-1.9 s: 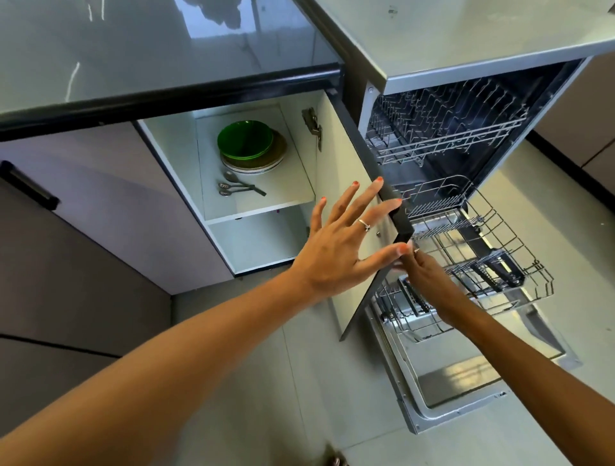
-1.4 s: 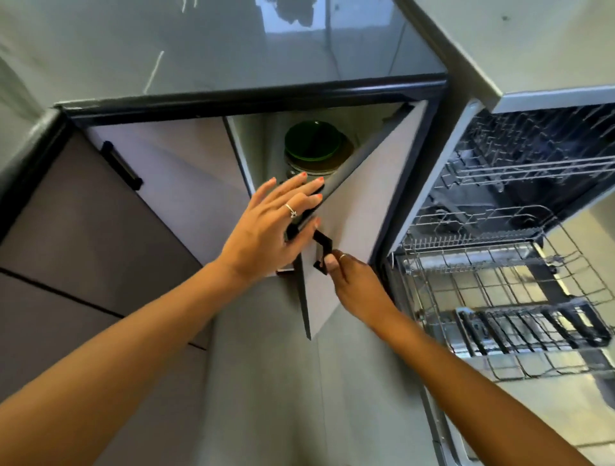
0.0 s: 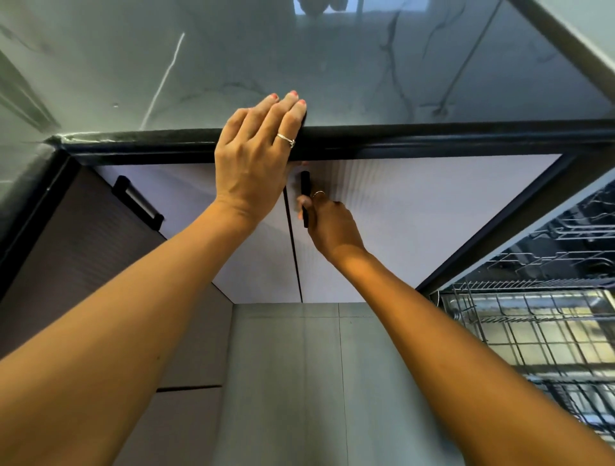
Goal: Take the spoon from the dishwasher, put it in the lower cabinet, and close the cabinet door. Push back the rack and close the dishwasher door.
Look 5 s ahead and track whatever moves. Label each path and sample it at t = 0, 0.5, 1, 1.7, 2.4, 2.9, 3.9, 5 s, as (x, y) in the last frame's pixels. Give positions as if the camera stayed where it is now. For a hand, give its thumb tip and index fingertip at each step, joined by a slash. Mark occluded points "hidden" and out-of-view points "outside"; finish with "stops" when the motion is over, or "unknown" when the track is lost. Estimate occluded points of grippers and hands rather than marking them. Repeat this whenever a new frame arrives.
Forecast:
pale mauve cabinet door with black handle: (396, 221) (387, 271) stops
wire dishwasher rack with dark cutlery holder: (543, 346) (543, 346) (543, 346) (543, 346) (563, 345) (552, 341) (524, 251) (513, 252)
left hand: (289, 136)/(296, 104) (326, 175)/(312, 106) (512, 359)/(530, 324) outside outside (552, 441)/(577, 430) (535, 302)/(509, 283) (507, 303)/(505, 273)
right hand: (302, 194)/(305, 208) (411, 296)/(396, 280) (588, 393)/(572, 402) outside outside outside (579, 283)/(572, 290) (587, 304)/(572, 321)

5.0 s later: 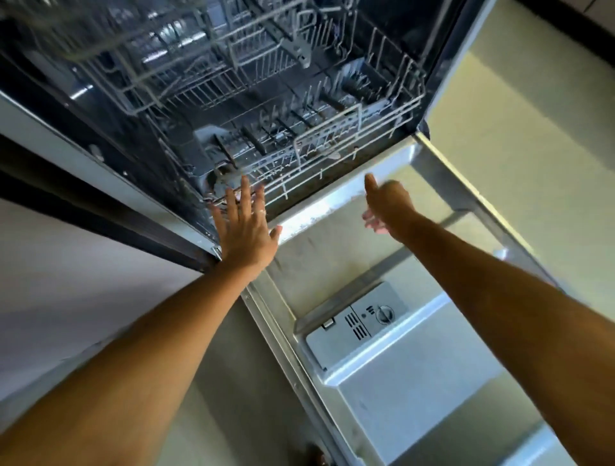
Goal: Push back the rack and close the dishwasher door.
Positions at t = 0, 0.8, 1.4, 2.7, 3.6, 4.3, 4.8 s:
stainless steel dishwasher door: (399, 322) (399, 322) (399, 322) (590, 317) (533, 35) (434, 42) (401, 23)
left hand: (281, 222)/(259, 180) outside/(479, 418) outside unknown
right hand: (367, 170)/(365, 203) outside outside unknown

